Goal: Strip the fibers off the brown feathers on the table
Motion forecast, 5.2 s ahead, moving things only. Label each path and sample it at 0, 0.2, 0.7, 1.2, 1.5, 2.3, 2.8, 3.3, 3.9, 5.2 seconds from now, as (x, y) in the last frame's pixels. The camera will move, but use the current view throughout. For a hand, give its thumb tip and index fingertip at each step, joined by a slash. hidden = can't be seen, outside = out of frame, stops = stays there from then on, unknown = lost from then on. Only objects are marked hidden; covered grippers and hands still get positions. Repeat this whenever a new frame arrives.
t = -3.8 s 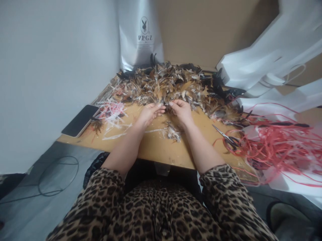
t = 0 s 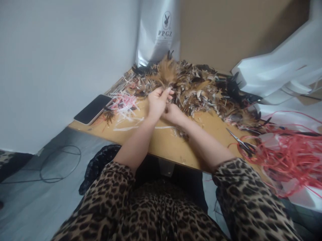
bunch of brown feathers: (167, 74) (168, 81) (185, 94) (186, 95) (189, 97) (189, 100) (192, 102) (191, 103) (189, 120) (188, 120)
left hand: (171, 87)/(172, 91) (173, 91)/(173, 93) (181, 106)/(184, 106) (182, 106)/(183, 107) (185, 109)/(184, 111) (183, 108)/(182, 109) (185, 113)/(183, 113) (184, 111)/(182, 113) (185, 123)/(183, 125) (184, 118)/(182, 120)

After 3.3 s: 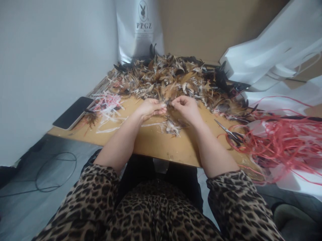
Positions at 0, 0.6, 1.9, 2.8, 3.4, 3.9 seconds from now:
bunch of brown feathers: (172, 97) (172, 115) (171, 115) (181, 98) (171, 101) (169, 111)
left hand: (166, 106)/(165, 108) (169, 118)/(167, 121) (168, 114)/(166, 116) (172, 105)/(170, 108) (164, 101)/(165, 104) (165, 108)/(167, 111)
right hand: (173, 104)/(174, 106) (167, 110)/(166, 113) (168, 109)/(168, 112) (169, 104)/(171, 106) (167, 105)/(167, 108) (168, 106)/(167, 109)

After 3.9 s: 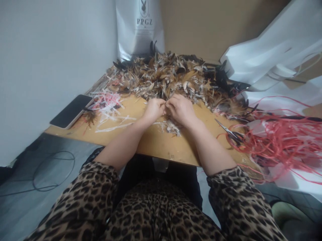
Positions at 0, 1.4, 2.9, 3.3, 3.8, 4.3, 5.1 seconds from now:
left hand: (166, 107)/(168, 110) (166, 102)/(167, 101) (168, 105)/(169, 105) (172, 110)/(172, 109) (168, 105)/(167, 107) (165, 95)/(165, 98) (170, 103)/(170, 103)
right hand: (169, 105)/(168, 108) (169, 102)/(170, 105) (171, 103)/(169, 103) (172, 104)/(171, 106) (170, 104)/(171, 105) (172, 101)/(173, 102) (171, 100)/(173, 102)

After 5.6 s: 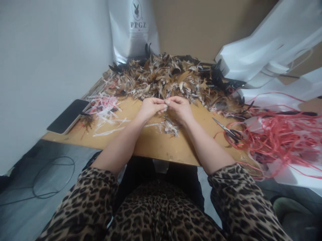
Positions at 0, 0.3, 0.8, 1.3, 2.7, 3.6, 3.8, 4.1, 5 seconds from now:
right hand: (165, 101)/(167, 102) (168, 99)/(166, 100) (168, 100)/(167, 98) (167, 104)/(167, 101) (168, 102)/(168, 104) (168, 105)/(167, 105) stops

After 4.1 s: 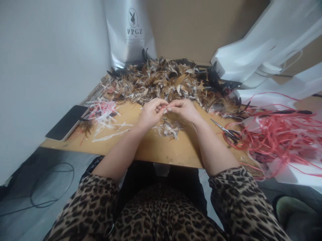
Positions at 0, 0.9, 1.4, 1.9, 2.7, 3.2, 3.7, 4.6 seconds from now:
bunch of brown feathers: (174, 117) (173, 116) (173, 116) (172, 115) (171, 110) (173, 107) stops
left hand: (165, 109)/(167, 106) (165, 108)/(167, 106) (164, 108)/(165, 108) (163, 107)/(164, 108) (166, 106)/(164, 107) (167, 106)/(163, 107) (166, 105)/(161, 106) (161, 102)/(167, 110)
right hand: (167, 109)/(166, 110) (168, 109)/(167, 109) (168, 108)/(167, 107) (167, 108)/(166, 105) (173, 103)/(172, 103) (175, 101)/(174, 102) (176, 101)/(175, 102) (173, 103)/(171, 102)

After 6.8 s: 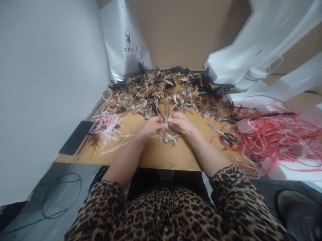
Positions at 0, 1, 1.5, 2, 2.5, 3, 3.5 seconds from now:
bunch of brown feathers: (166, 112) (164, 110) (165, 109) (164, 109) (169, 107) (211, 106) (217, 108)
left hand: (169, 125)/(164, 124) (164, 119)/(161, 118) (166, 119)/(163, 118) (165, 119)/(162, 119) (167, 119)/(165, 116) (165, 118)/(164, 117) (167, 120)/(166, 119)
right hand: (167, 120)/(169, 123) (165, 117)/(167, 118) (166, 116)/(168, 117) (166, 116)/(167, 118) (169, 112)/(172, 115) (213, 108)/(214, 113) (213, 115)/(213, 118)

